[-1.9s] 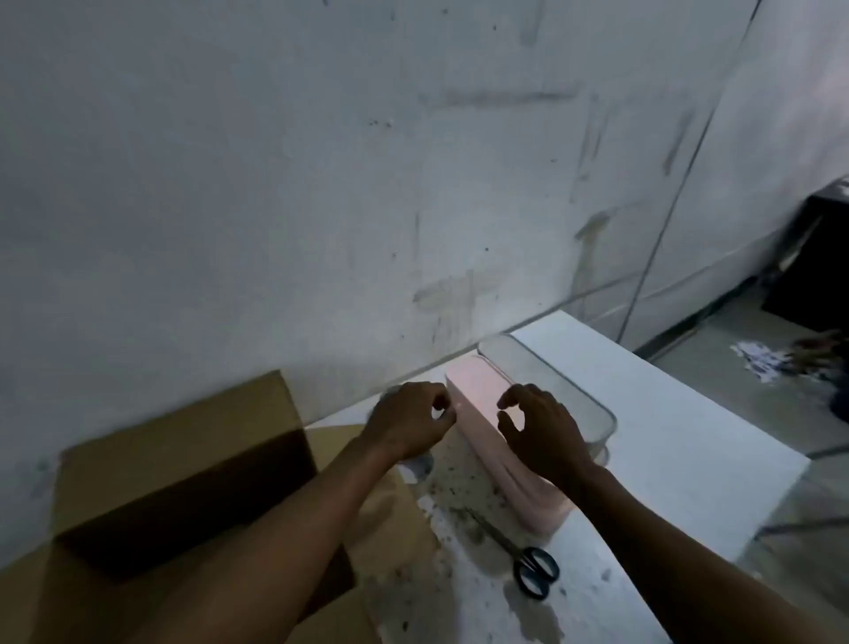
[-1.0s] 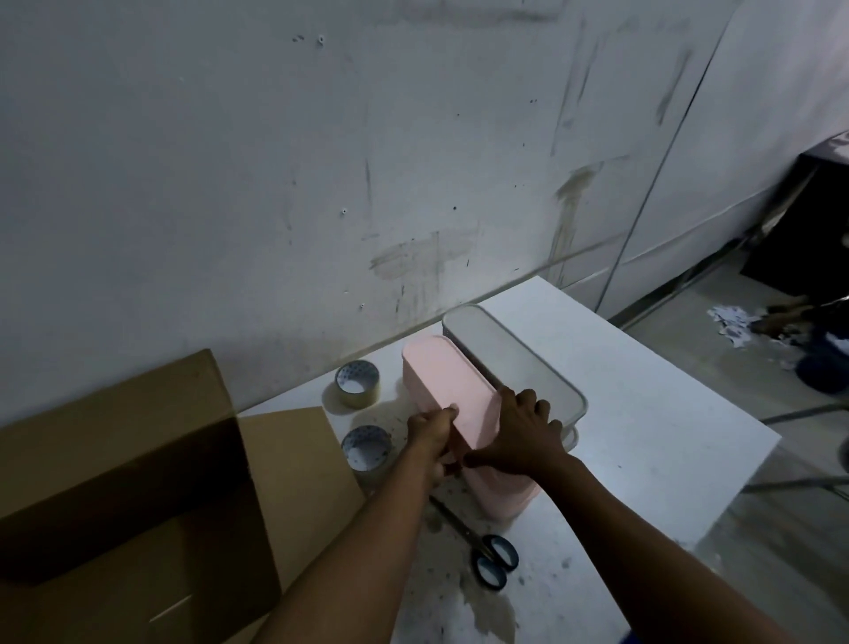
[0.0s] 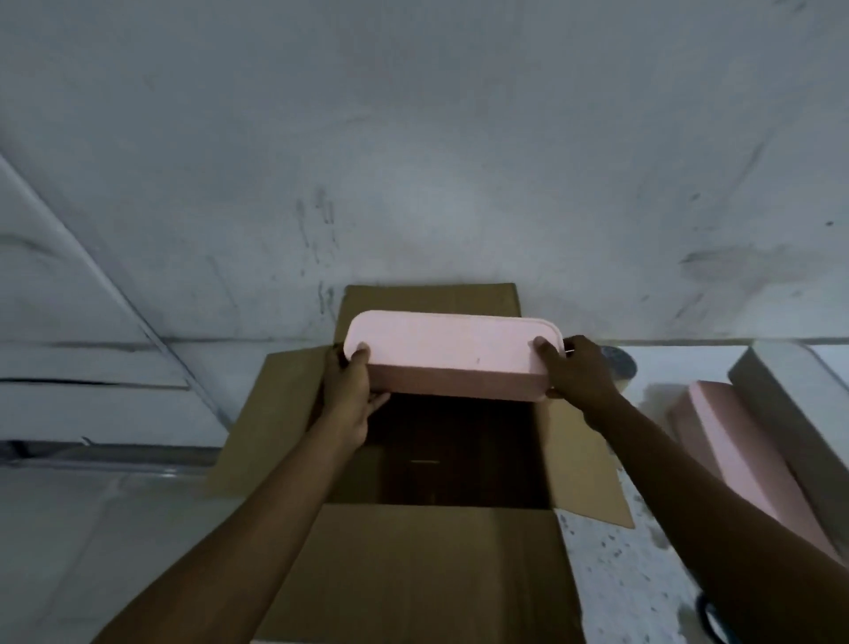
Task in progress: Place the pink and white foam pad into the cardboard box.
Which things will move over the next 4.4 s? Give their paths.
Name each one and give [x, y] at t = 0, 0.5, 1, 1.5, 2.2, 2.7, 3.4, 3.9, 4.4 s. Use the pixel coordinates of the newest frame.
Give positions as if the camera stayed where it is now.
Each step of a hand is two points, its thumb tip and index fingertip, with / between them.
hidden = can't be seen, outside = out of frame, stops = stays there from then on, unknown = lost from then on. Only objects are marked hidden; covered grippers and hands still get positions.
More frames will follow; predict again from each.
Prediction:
pink oblong container: [454, 352] [427, 365] [431, 376] [424, 403] stops
white oblong container: [807, 418] [807, 418] [807, 418] [807, 418] [807, 418] [807, 418] [809, 431] [700, 364] [446, 395]
left hand: [364, 346]/[356, 345] [346, 375]/[327, 369] [383, 421]/[351, 340] [355, 427]/[353, 367] [399, 418]/[412, 380] [638, 390]/[620, 395] [806, 431]/[822, 399] [677, 376]/[698, 327] [417, 428]/[433, 364]
right hand: [535, 337]/[556, 345] [520, 350]/[525, 335] [480, 415]/[511, 347] [484, 435]/[499, 371] [475, 436]/[458, 381] [664, 430]/[660, 428] [817, 467]/outside [749, 415]/[766, 341] [494, 438]/[474, 357]

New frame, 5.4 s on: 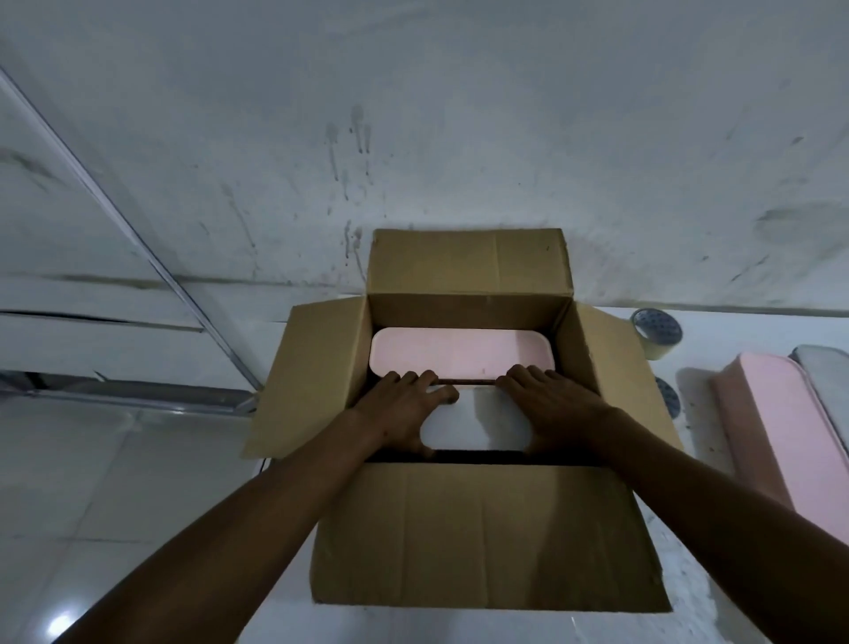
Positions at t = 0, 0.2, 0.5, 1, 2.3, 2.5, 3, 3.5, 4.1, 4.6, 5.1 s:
pink oblong container: [788, 445] [788, 445] [788, 445] [788, 445] [817, 404] [820, 347] [535, 330] [467, 343] [465, 333] stops
left hand: [440, 454]/[455, 392] [432, 456]/[454, 398] [452, 428]/[449, 394] [742, 399]/[722, 397] [810, 387]/[772, 372] [831, 353]/[790, 304] [525, 361]/[524, 302] [467, 375]/[465, 322] [438, 377]/[449, 332] [409, 382]/[443, 323] [549, 339]/[547, 336]
right hand: [512, 453]/[496, 374] [510, 457]/[497, 382] [504, 442]/[497, 384] [745, 431]/[745, 430] [801, 459]/outside [812, 413]/outside [566, 380]/[548, 288] [501, 373]/[473, 312] [510, 358]/[500, 331] [512, 355]/[505, 339] [588, 345]/[591, 343]

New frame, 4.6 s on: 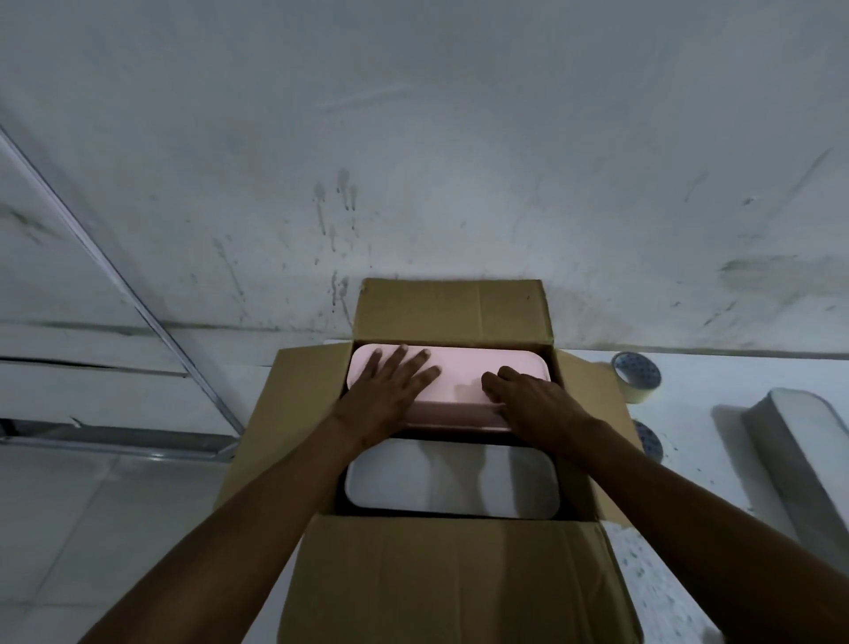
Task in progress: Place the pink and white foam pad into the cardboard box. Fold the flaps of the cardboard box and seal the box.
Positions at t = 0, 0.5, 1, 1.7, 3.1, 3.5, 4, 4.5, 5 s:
white oblong container: [805, 465] [805, 465] [805, 465] [806, 436] [448, 442] [450, 453] [448, 454] [458, 456] [458, 456]
left hand: [394, 431]/[428, 370] [530, 389]/[528, 386] [778, 455]/[761, 450] [816, 380]/[798, 353] [389, 493]/[398, 408] [394, 502]/[400, 416] [392, 481]/[393, 413] [324, 391]/[277, 383] [288, 340]/[281, 318]
right hand: [496, 404]/[488, 388] [568, 395]/[570, 393] [814, 514]/[834, 496] [831, 505]/outside [516, 494]/[492, 408] [512, 512]/[489, 422] [516, 495]/[503, 428] [575, 410]/[604, 398] [641, 400]/[673, 385]

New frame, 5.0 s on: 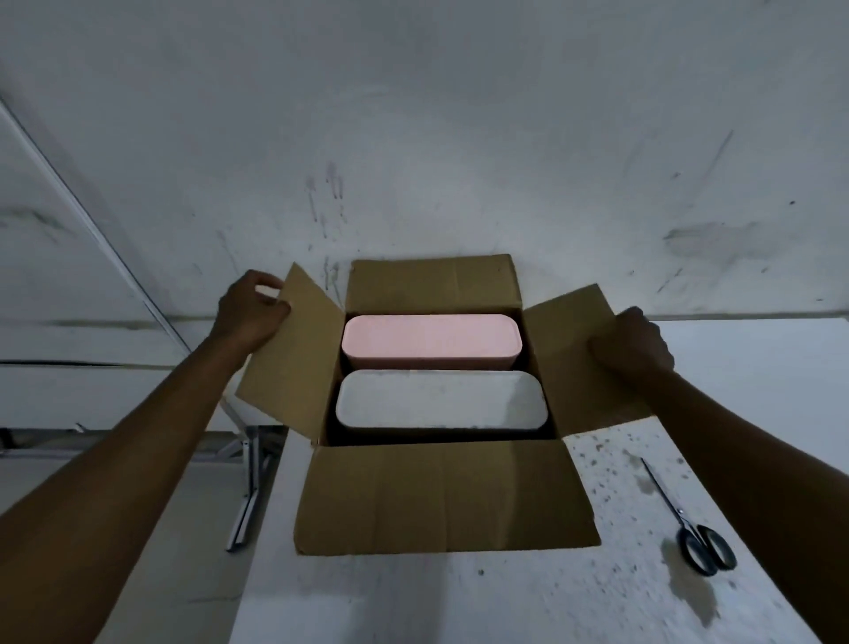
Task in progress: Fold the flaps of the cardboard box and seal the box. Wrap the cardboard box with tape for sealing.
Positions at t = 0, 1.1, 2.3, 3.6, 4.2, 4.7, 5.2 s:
thin roll of clear tape: hidden hidden hidden hidden [598, 391] [534, 293] [443, 275]
left hand: [289, 303]/[282, 286] [328, 464]/[356, 379] [418, 358]/[408, 333] [483, 372]/[478, 336] [505, 363]/[498, 331] [481, 288]/[483, 291] [420, 275]/[414, 267]
right hand: [592, 341]/[619, 328] [555, 450]/[527, 372] [490, 311]/[508, 291] [575, 379]/[574, 370] [598, 408]/[588, 400] [573, 324]/[547, 316] [475, 307]/[467, 282]

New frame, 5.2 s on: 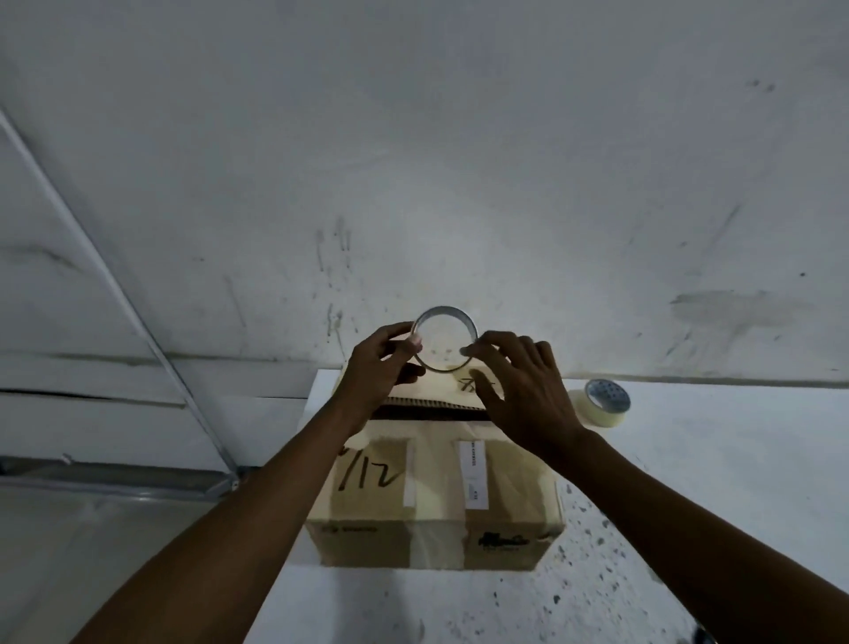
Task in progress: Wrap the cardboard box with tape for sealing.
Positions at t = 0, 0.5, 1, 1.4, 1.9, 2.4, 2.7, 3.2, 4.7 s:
thin roll of clear tape: [443, 339] [430, 309] [445, 342] [435, 355] [391, 344] [320, 343] [315, 326] [310, 334] [339, 377]
left hand: [419, 337]/[414, 327] [431, 319]/[405, 319] [382, 307]/[392, 321] [412, 319]/[416, 332] [356, 327]/[358, 327] [275, 333]/[291, 332] [260, 338]/[273, 327] [277, 296]/[284, 300] [315, 426]/[325, 431]
right hand: [474, 375]/[467, 348] [429, 342]/[445, 326] [470, 361]/[468, 359] [461, 373]/[458, 373] [399, 372]/[415, 355] [335, 324]/[343, 338] [337, 299]/[325, 324] [331, 308]/[322, 307] [288, 384]/[296, 351]

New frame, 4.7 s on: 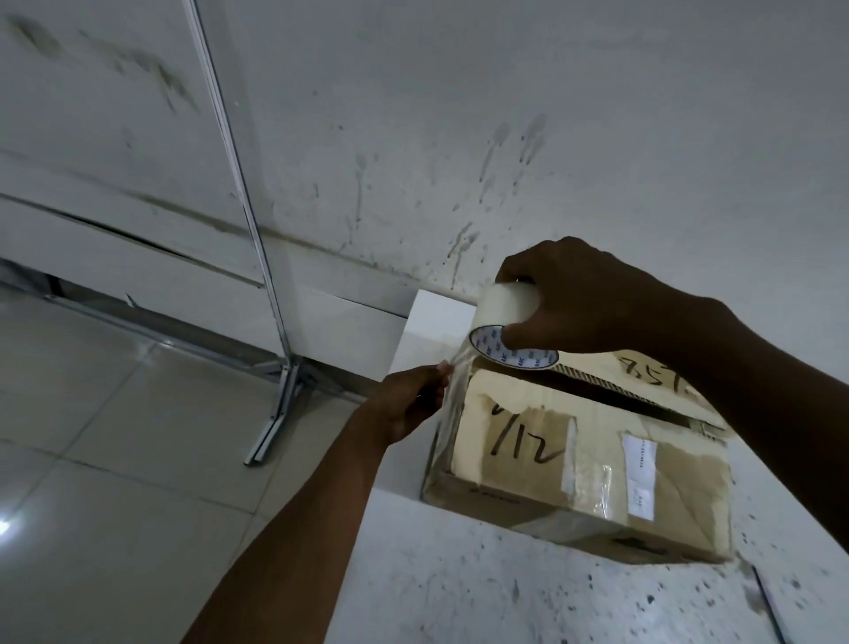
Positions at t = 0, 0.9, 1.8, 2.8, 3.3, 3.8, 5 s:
thin roll of clear tape: [513, 328] [509, 331] [509, 326] [570, 372] [567, 379] [570, 382] [746, 449]
left hand: [448, 366]/[455, 374] [455, 373]/[459, 378] [447, 356]/[434, 338] [497, 404]/[497, 338] [491, 307]/[481, 291] [476, 323]/[451, 340] [484, 322]/[448, 350]
right hand: [494, 335]/[492, 290] [477, 343]/[479, 293] [484, 331]/[480, 276] [572, 389]/[560, 341] [576, 392]/[562, 338] [579, 400]/[568, 344] [766, 466]/[751, 423]

